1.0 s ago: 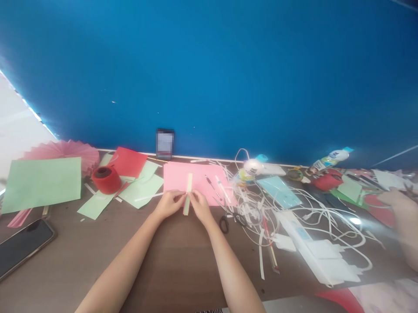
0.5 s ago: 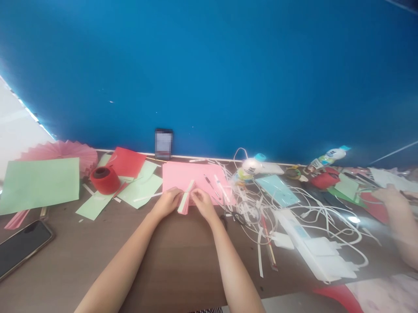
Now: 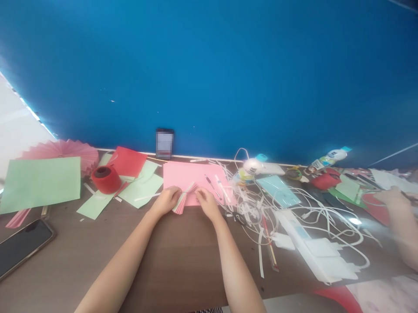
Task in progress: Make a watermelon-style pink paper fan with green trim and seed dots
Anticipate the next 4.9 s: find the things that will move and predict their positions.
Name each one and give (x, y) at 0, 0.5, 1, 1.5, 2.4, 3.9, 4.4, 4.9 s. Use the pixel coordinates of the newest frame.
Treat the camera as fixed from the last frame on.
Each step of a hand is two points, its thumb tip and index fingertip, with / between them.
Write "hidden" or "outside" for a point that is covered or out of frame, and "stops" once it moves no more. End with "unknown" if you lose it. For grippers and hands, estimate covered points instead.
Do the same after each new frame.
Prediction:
accordion-folded pink paper with green trim: (184, 197) (184, 196) (184, 195) (184, 197) (188, 191) (191, 191) (192, 195) (187, 189)
left hand: (180, 190)/(182, 196) (178, 190)/(181, 196) (181, 188)/(182, 192) (181, 189)/(180, 194) (184, 191)/(188, 190) (187, 195)/(193, 192) (188, 199)/(186, 199) (182, 191)/(185, 185)
right hand: (197, 191)/(197, 196) (199, 189)/(199, 196) (200, 185)/(199, 191) (195, 198)/(190, 200) (195, 189)/(190, 187) (196, 188)/(192, 187) stops

